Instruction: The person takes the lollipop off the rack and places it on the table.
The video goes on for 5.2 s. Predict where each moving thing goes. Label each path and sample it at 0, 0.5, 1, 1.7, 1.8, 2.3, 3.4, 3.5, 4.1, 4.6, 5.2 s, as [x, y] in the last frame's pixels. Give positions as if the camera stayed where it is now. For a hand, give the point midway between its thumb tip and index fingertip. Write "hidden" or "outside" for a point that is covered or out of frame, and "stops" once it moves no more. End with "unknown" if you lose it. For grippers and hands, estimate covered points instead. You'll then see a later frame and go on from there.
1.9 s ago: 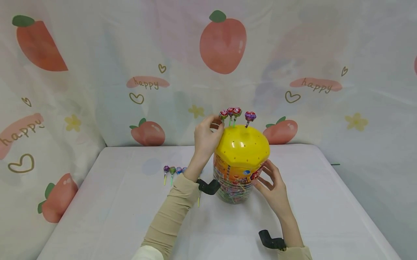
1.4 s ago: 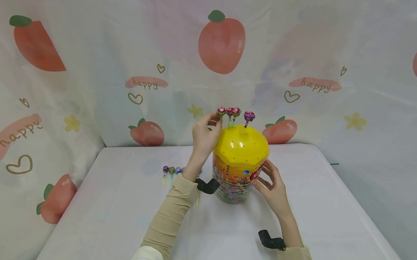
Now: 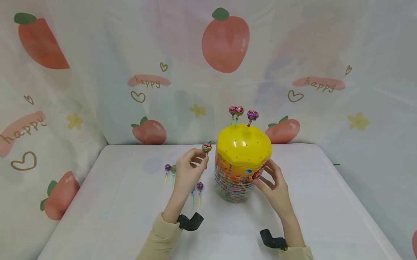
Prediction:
green lollipop with red stick: [207, 148] [199, 165] [188, 177] [184, 186] [184, 186] [184, 187] hidden hidden hidden [185, 187] [185, 187]
left hand: [215, 156] [207, 173] [196, 185] [192, 193] [192, 193] [192, 194] [199, 171] [201, 169] [223, 148] [244, 134] [257, 123]

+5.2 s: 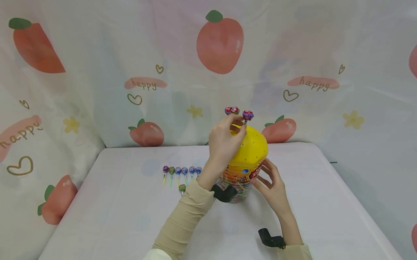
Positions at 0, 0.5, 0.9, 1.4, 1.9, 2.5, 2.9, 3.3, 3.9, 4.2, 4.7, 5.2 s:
purple lollipop with yellow stick: [248, 116] [248, 115] [246, 112] [232, 125] [215, 144] [192, 163] [180, 175] [175, 185] [175, 188] stops
left hand: [252, 123] [253, 121] [251, 120] [239, 134] [223, 151] [201, 170] [188, 182] [183, 192] [182, 195] [182, 195] [181, 194] [188, 181]

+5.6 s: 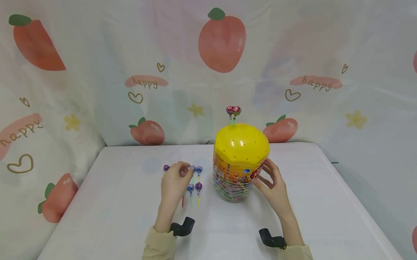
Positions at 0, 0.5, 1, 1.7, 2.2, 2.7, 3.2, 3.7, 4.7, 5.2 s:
green lollipop with green stick: [237, 110] [237, 110] [237, 110] [237, 110] [236, 110] [231, 104] [216, 116] [199, 139] [175, 172] [169, 181]
left hand: [199, 167] [214, 150] [223, 134] [239, 116] [242, 115] [238, 110] [224, 123] [208, 144] [183, 178] [176, 186]

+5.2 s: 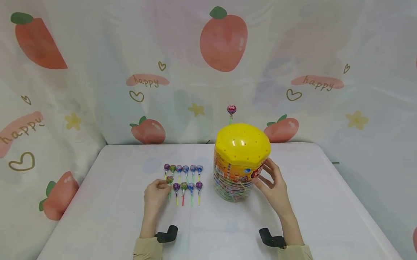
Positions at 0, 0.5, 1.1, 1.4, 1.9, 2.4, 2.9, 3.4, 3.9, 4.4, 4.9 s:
left hand: [177, 185] [173, 191] [176, 191] [174, 191] [177, 181] [187, 164] [200, 148] [213, 133] [226, 117] [236, 111] [239, 111]

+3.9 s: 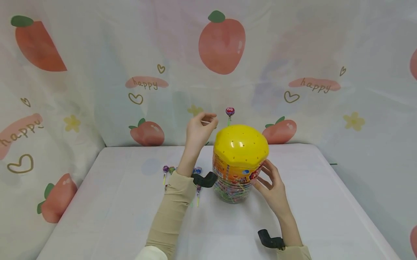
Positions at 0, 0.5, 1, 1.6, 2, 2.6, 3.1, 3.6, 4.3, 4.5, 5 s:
purple lollipop with green stick: [230, 112] [230, 112] [230, 112] [230, 111] [228, 105] [210, 124] [199, 142] [185, 161] [168, 175] [163, 179] [160, 186]
left hand: [225, 118] [235, 113] [237, 113] [238, 112] [236, 107] [219, 125] [208, 143] [194, 162] [176, 176] [171, 178] [167, 186]

